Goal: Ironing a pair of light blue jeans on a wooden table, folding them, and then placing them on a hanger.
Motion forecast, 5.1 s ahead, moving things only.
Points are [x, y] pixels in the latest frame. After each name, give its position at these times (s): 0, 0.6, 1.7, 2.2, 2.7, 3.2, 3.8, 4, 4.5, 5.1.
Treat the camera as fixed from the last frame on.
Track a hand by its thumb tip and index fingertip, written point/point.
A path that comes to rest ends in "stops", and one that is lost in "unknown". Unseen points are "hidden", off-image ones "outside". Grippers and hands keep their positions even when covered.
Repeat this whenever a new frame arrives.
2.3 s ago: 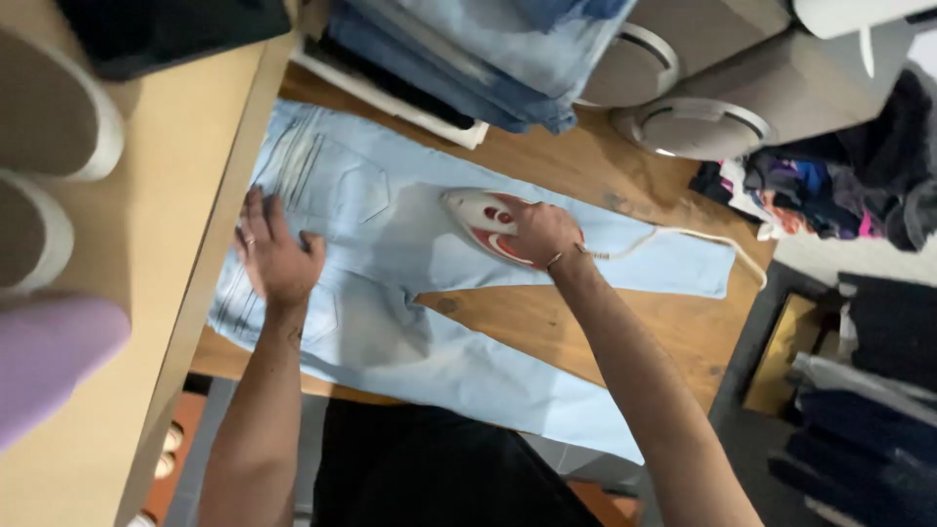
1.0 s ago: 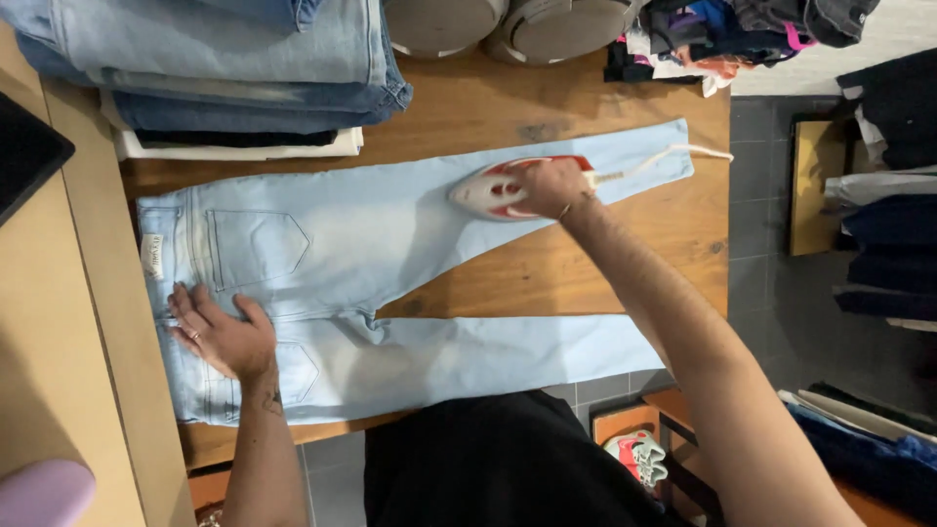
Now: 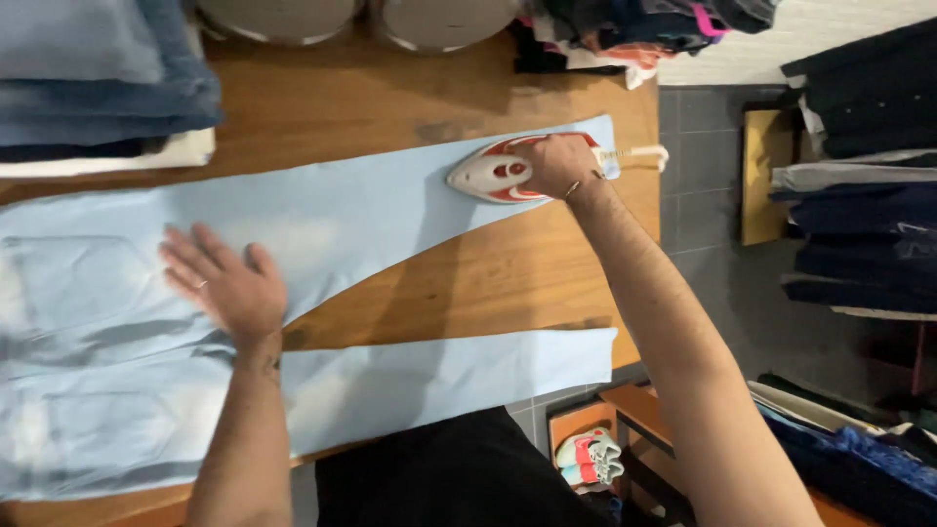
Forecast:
red and white steam iron: [521, 168] [591, 137] [674, 156] [671, 250] [658, 262] [659, 266] [648, 265] stops
light blue jeans: [293, 300] [293, 300] [293, 300] [293, 300] [293, 300] [293, 300] [280, 291] [276, 313] [276, 318] [288, 302]
left hand: [252, 247]/[197, 228] [264, 242]/[209, 216] [263, 243]/[213, 216] [254, 262]/[206, 241] [196, 417]/[197, 387] [226, 402]/[243, 376] [254, 322]/[252, 323] [238, 302]/[228, 301] [202, 328]/[193, 306] [142, 414]/[65, 413]
right hand: [518, 184]/[509, 151] [582, 159]/[572, 125] [696, 184]/[685, 159] [668, 269]/[685, 241] [648, 279]/[670, 246] [647, 278]/[672, 234] [501, 384]/[519, 348] [482, 397]/[516, 348] [503, 373]/[539, 334] [534, 355]/[588, 330]

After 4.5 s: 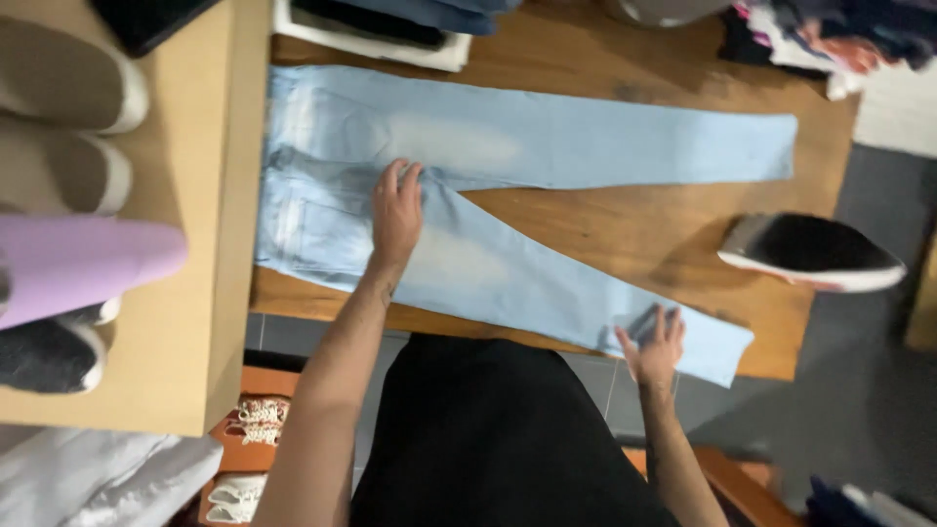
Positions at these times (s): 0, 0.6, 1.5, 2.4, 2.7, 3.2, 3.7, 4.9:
red and white steam iron: [810, 252] [810, 252] [810, 252] [804, 238] [768, 274] [444, 307] [408, 259] [308, 253]
light blue jeans: [454, 208] [473, 189] stops
left hand: [418, 183]/[420, 164] [342, 248]/[303, 224] [333, 236]/[287, 230] [434, 308]/[426, 291] [438, 306]/[428, 290] [431, 300]/[425, 303] [370, 222]/[381, 202] [299, 237]/[270, 196]
right hand: [615, 330]/[660, 305] [649, 324]/[710, 322] [666, 313]/[731, 303] [799, 251]/[818, 229] [762, 264]/[780, 224] [442, 289]/[443, 244] [433, 248]/[447, 210] [357, 260]/[357, 213]

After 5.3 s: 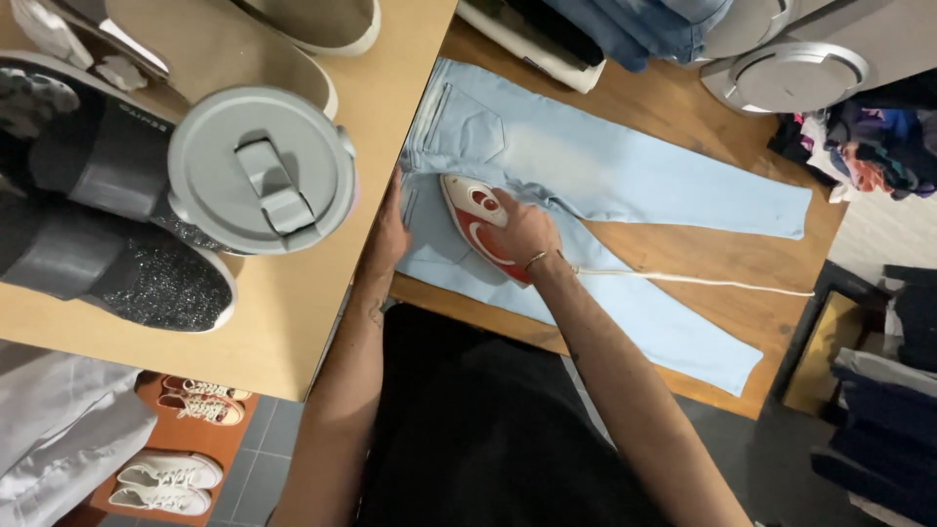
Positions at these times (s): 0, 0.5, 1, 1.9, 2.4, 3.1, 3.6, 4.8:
red and white steam iron: [490, 227] [490, 267] [547, 269] [610, 294] [627, 313] [663, 325] [660, 325] [759, 376]
left hand: [401, 221]/[398, 165] [407, 196]/[397, 165] [466, 226]/[475, 205] [481, 239]/[480, 205] [479, 240]/[480, 205] [534, 266]/[542, 235] [569, 275]/[569, 247] [570, 275]/[566, 247]
right hand: [480, 231]/[488, 192] [473, 288]/[466, 249] [545, 287]/[549, 246] [610, 294]/[624, 270] [620, 325]/[623, 294] [655, 336]/[656, 305] [663, 332]/[654, 315] [764, 385]/[770, 360]

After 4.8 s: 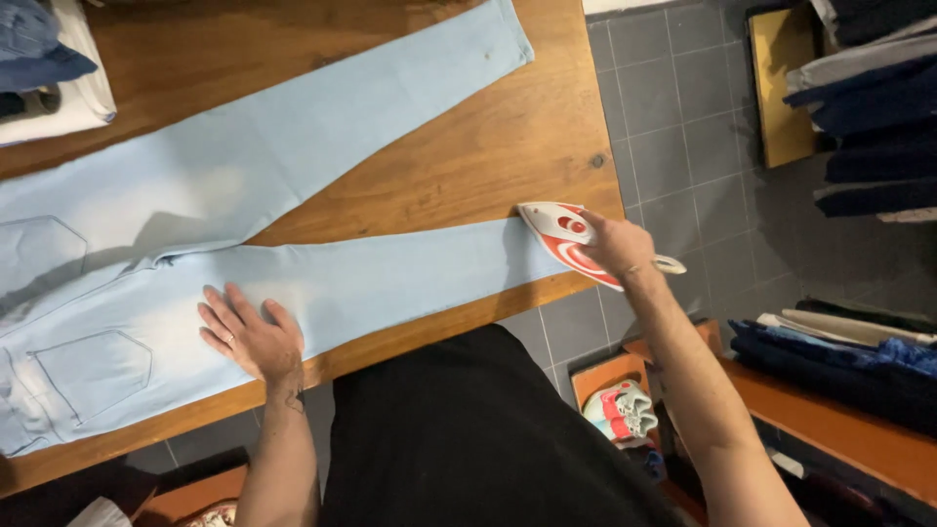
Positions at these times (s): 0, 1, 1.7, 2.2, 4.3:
red and white steam iron: [574, 243] [574, 153] [582, 143] stops
left hand: [270, 304]/[230, 286] [265, 305]/[229, 286] [188, 358]/[164, 357] [99, 414]/[107, 378] [23, 296]/[23, 288]
right hand: [581, 251]/[577, 216] [590, 178]/[595, 155] [579, 210]/[596, 200] [551, 261]/[551, 273] outside/[492, 27]

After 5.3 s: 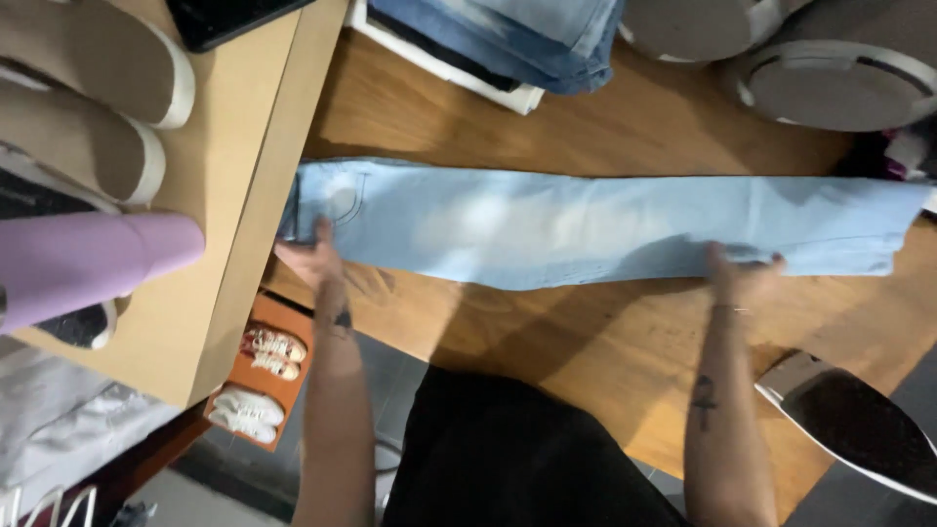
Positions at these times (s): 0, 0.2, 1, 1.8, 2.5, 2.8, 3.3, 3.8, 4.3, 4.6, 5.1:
light blue jeans: [564, 230] [556, 235] [525, 276] [541, 271] [553, 273] [537, 273] [530, 280] [499, 281] [431, 312] [432, 314] [460, 342]
left hand: [325, 220]/[280, 225] [303, 230]/[282, 230] [309, 256]/[283, 250] [352, 214]/[364, 198] [344, 208]/[357, 194] [376, 208]/[373, 193] [457, 269]/[434, 226] [387, 225]/[373, 186] [494, 313]/[514, 286] [541, 333]/[552, 313] [562, 353]/[564, 343]
right hand: [712, 244]/[771, 257] [599, 278]/[638, 244] [587, 332]/[610, 308] [773, 293]/[771, 308] [784, 325]/[774, 326] [734, 300]/[799, 317] [583, 273]/[626, 241] [592, 318]/[648, 290] [563, 384]/[592, 362] [643, 409]/[660, 420] [657, 429]/[659, 433]

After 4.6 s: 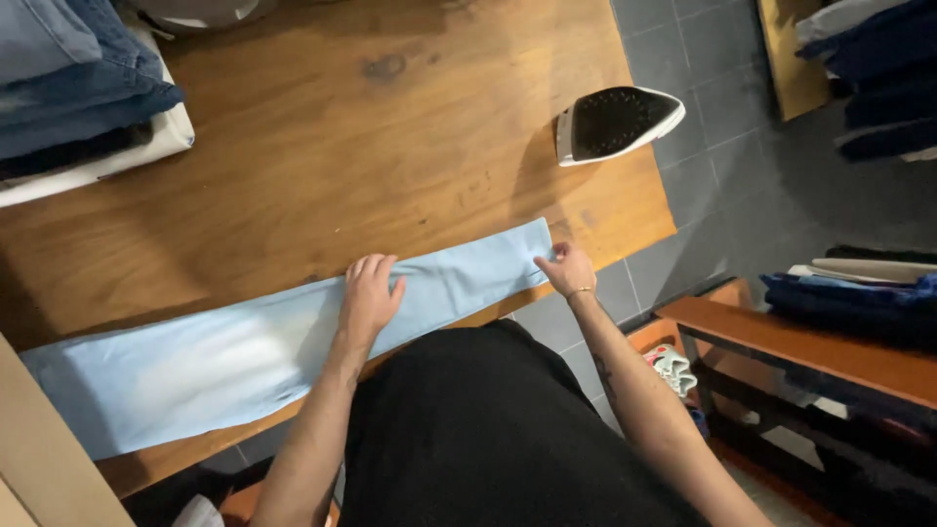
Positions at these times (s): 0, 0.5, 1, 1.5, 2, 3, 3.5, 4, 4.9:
light blue jeans: [278, 344] [317, 341] [320, 336] [329, 334] [334, 332] [327, 337] [327, 337] [359, 321] [386, 313]
left hand: [403, 277]/[395, 256] [430, 274]/[423, 267] [457, 325]/[452, 315] [458, 316]/[448, 312] [455, 324]/[453, 314] [314, 329]/[265, 311] [412, 321]/[374, 290] [482, 310]/[483, 291] [481, 257]/[469, 237]
right hand: [532, 254]/[553, 249] [550, 256]/[557, 257] [554, 257]/[554, 267] [551, 266]/[557, 259] [562, 264]/[564, 257] [540, 250]/[568, 227] [561, 239]/[577, 245] [555, 248]/[564, 251] [507, 299]/[518, 285]

